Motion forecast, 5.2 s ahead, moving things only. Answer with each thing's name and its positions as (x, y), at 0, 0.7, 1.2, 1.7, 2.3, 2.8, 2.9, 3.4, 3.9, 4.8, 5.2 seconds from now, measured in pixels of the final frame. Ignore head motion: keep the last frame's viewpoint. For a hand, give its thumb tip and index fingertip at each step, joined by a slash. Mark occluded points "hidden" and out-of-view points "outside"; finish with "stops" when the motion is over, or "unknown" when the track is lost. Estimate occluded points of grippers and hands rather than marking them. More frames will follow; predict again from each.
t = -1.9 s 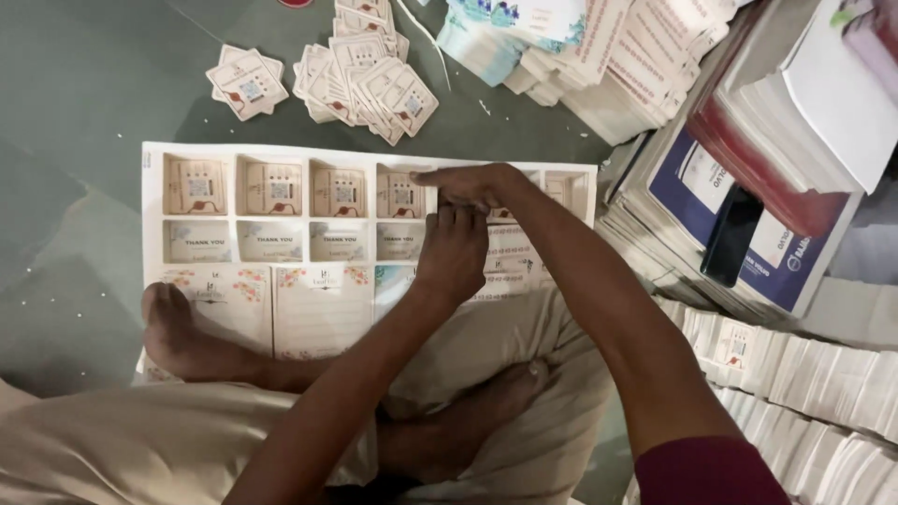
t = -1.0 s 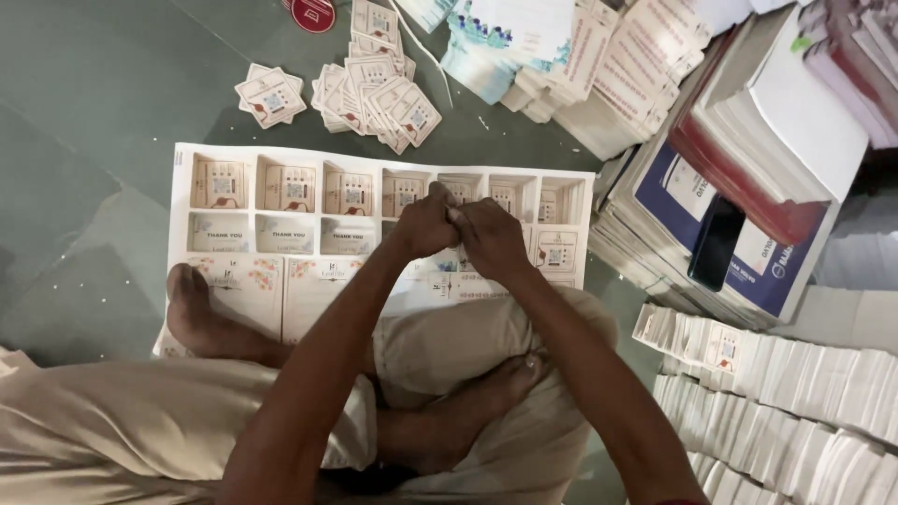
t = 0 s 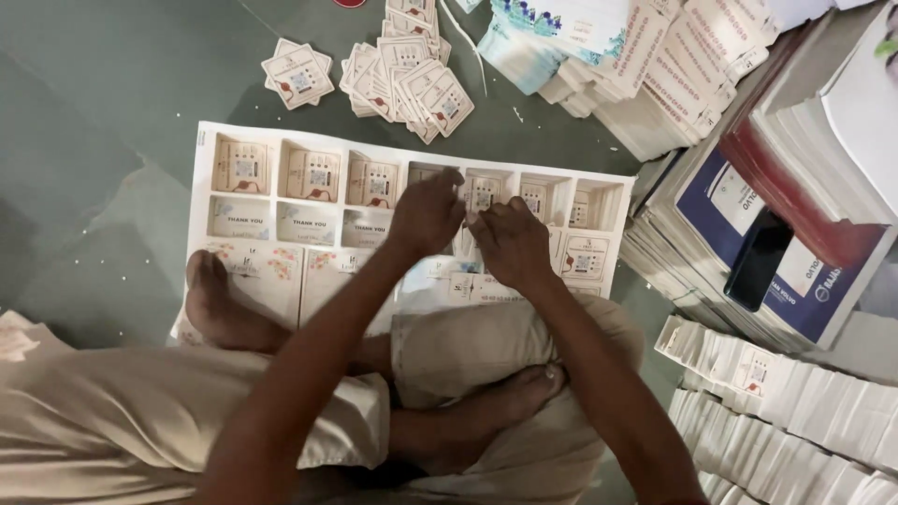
stack of long cards with red patterned borders: (467, 238) (512, 247) (506, 236) (554, 263) (464, 250) (413, 291) (409, 293) (414, 295) (420, 289) (420, 267) (411, 284)
square QR card with plain white back: hidden hidden hidden hidden hidden hidden hidden (506, 213) (515, 229) (499, 139) (491, 91)
left hand: (459, 194)/(457, 179) (469, 210)/(462, 188) (536, 258)/(498, 221) (559, 259)/(528, 234) (478, 251)/(449, 213) (402, 292)/(386, 274) (403, 295)/(388, 276) (408, 293)/(392, 279) (415, 285)/(392, 282) (415, 277)/(404, 262) (393, 307)/(387, 275)
right hand: (472, 221)/(480, 230) (534, 197)/(511, 229) (550, 181)/(521, 207) (585, 258)/(598, 219) (594, 263)/(614, 223) (560, 261)/(547, 255) (550, 257)/(552, 257) (540, 214)/(549, 209) (538, 218)/(535, 210) (433, 309)/(433, 261) (425, 298)/(444, 251)

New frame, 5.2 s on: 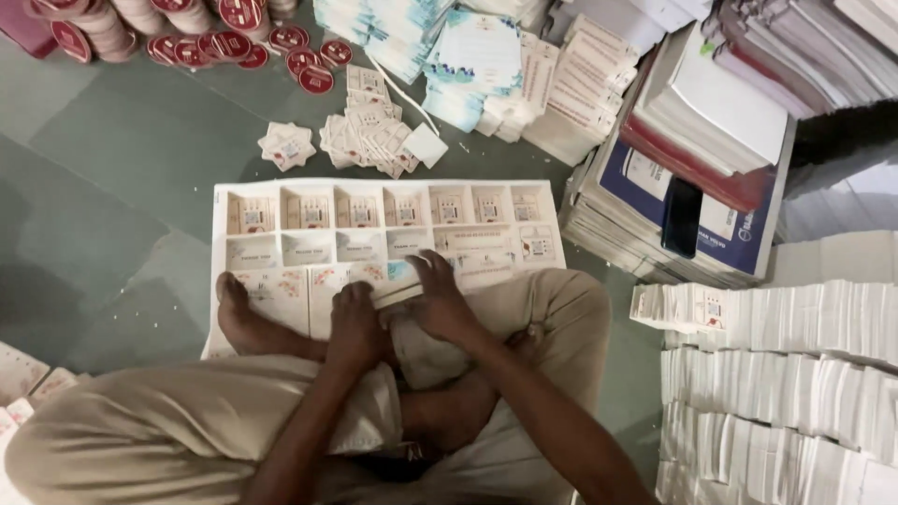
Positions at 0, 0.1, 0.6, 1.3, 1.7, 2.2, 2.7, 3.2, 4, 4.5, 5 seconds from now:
stack of long cards with red patterned borders: (394, 292) (398, 294) (427, 234) (531, 176) (593, 15) (598, 32) hidden hidden hidden hidden hidden
left hand: (384, 315)/(373, 289) (388, 313)/(376, 284) (408, 250)/(399, 246) (517, 186)/(505, 182) outside/(560, 2) (591, 2)/outside (597, 98)/(595, 67) (353, 332)/(342, 312) (370, 327)/(356, 321) (381, 329)/(364, 345) (451, 428)/(418, 439)
right hand: (409, 301)/(414, 259) (415, 300)/(411, 259) (453, 241)/(449, 230) (552, 175)/(546, 172) (551, 168)/(540, 168) (546, 169)/(528, 175) (559, 173)/(546, 167) (541, 212)/(539, 208) (399, 370)/(416, 366) (392, 385)/(414, 373) (484, 467)/(498, 457)

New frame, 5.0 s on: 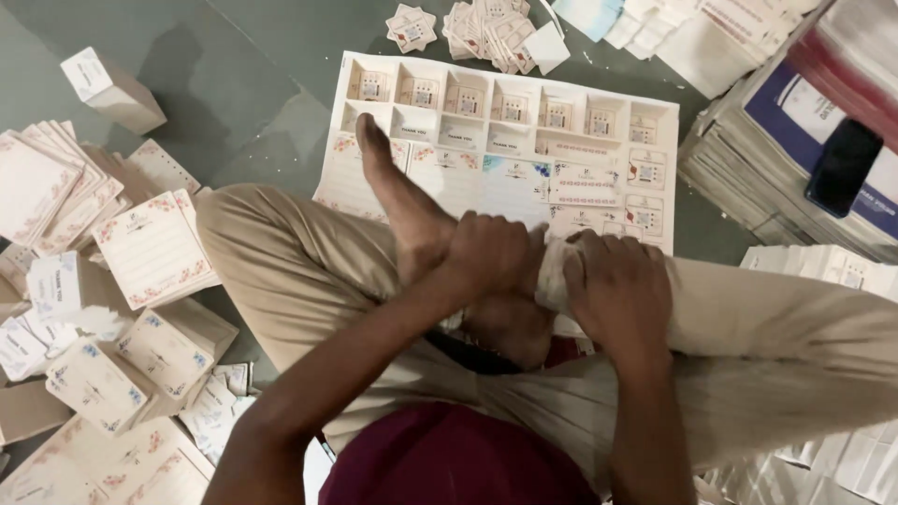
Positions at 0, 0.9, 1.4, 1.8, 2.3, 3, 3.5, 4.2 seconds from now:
stack of square QR code cards: (645, 170) (645, 170) (645, 170) (645, 170) (645, 170) (637, 168) (664, 156) (655, 172)
left hand: (539, 245)/(505, 255) (487, 243)/(472, 230) (362, 179)/(326, 160) (369, 173)/(325, 172) (570, 179)/(560, 142) (639, 165)/(639, 147) (665, 166)/(671, 130) (657, 181)/(666, 161)
right hand: (570, 256)/(582, 257) (598, 213)/(589, 216) (424, 204)/(433, 180) (392, 208)/(408, 175) (727, 140)/(727, 143) (672, 160)/(667, 164) (676, 144)/(653, 157) (671, 143)/(651, 155)

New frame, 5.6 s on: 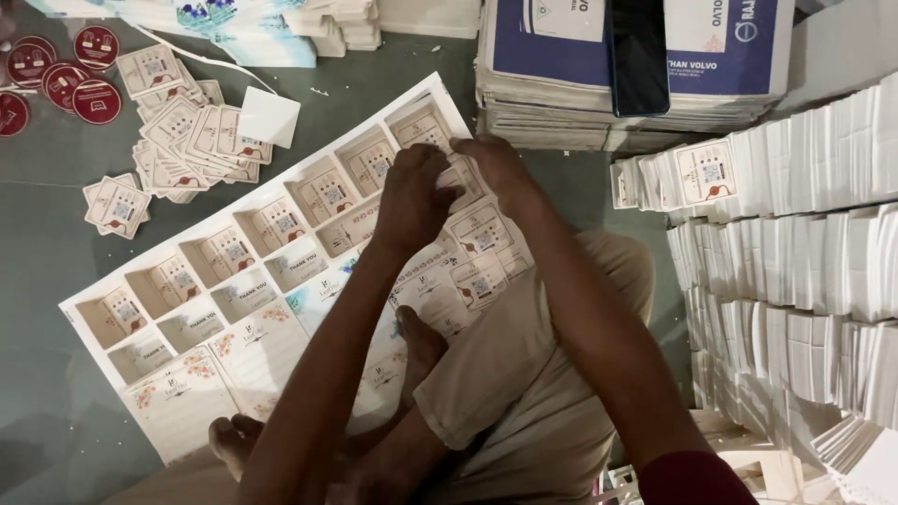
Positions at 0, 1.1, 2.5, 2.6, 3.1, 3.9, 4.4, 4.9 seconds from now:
stack of square QR code cards: (452, 180) (418, 206) (398, 230) (412, 228) (445, 184) (379, 230) (447, 186) (456, 175)
left hand: (455, 192)/(445, 162) (426, 215)/(406, 195) (406, 243)/(386, 214) (416, 241)/(399, 213) (450, 207)/(435, 168) (386, 243)/(360, 225) (446, 203)/(432, 170) (461, 205)/(449, 167)
right hand: (456, 141)/(452, 153) (464, 125)/(463, 141) (466, 131)/(472, 141) (466, 123)/(471, 142) (444, 132)/(441, 159) (450, 134)/(459, 145) (446, 136)/(444, 160) (453, 130)/(445, 152)

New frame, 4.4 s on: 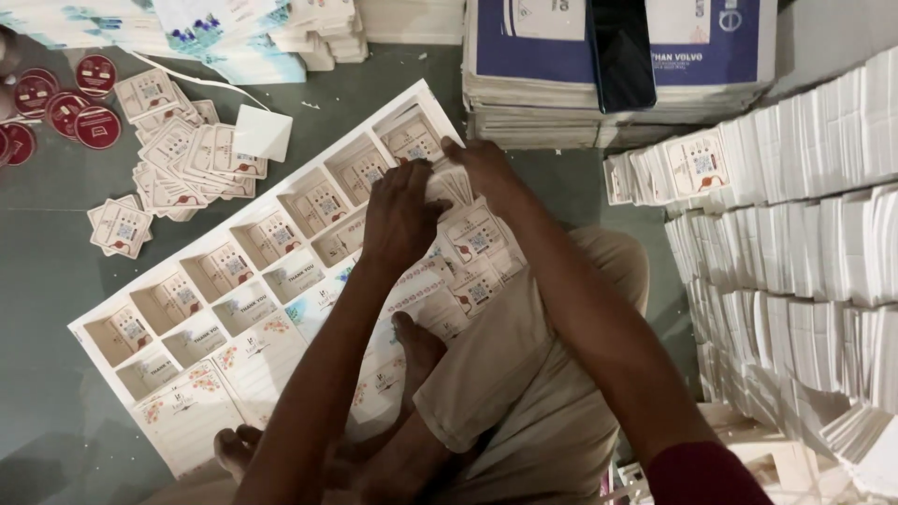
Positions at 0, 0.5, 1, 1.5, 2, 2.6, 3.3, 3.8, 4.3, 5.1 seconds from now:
stack of square QR code cards: (446, 188) (456, 177) (365, 210) (439, 195) (452, 168) (364, 243) (456, 184) (453, 174) (338, 204) (445, 179)
left hand: (446, 205)/(430, 173) (462, 206)/(448, 170) (368, 214)/(349, 193) (446, 217)/(428, 191) (462, 200)/(438, 165) (378, 254)/(353, 235) (464, 210)/(441, 166) (466, 214)/(442, 177) (355, 225)/(308, 185) (449, 203)/(428, 162)
right hand: (444, 139)/(443, 163) (450, 133)/(444, 154) (451, 131)/(457, 159) (444, 133)/(438, 154) (446, 126)/(440, 148) (450, 131)/(468, 157) (445, 131)/(437, 153) (451, 138)/(454, 149) (446, 131)/(448, 141) (436, 132)/(439, 140)

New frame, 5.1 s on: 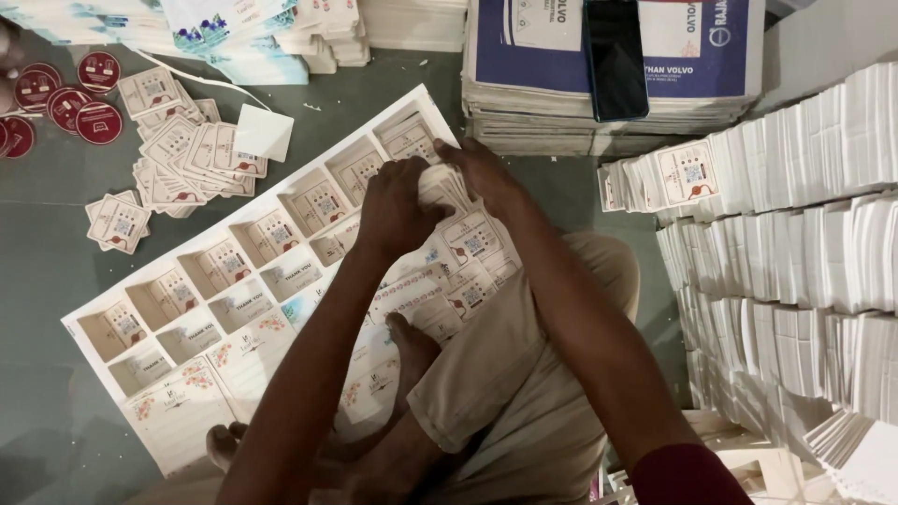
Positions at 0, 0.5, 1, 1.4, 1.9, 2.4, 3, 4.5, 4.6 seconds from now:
stack of square QR code cards: (443, 188) (454, 180) (452, 180) (344, 180) (295, 266) (332, 294) (301, 297) (432, 284) hidden
left hand: (447, 212)/(426, 170) (460, 221)/(440, 178) (451, 218)/(448, 173) (372, 190)/(322, 166) (318, 279)/(284, 258) (332, 320)/(315, 291) (317, 310)/(285, 284) (484, 319)/(461, 282) (462, 342)/(448, 307)
right hand: (434, 140)/(437, 148) (437, 135)/(433, 143) (439, 135)/(437, 140) (429, 141)/(434, 157) (428, 138)/(454, 147) (366, 255)/(366, 193) (326, 299)/(314, 258) (431, 292)/(432, 259) (397, 328)/(399, 300)

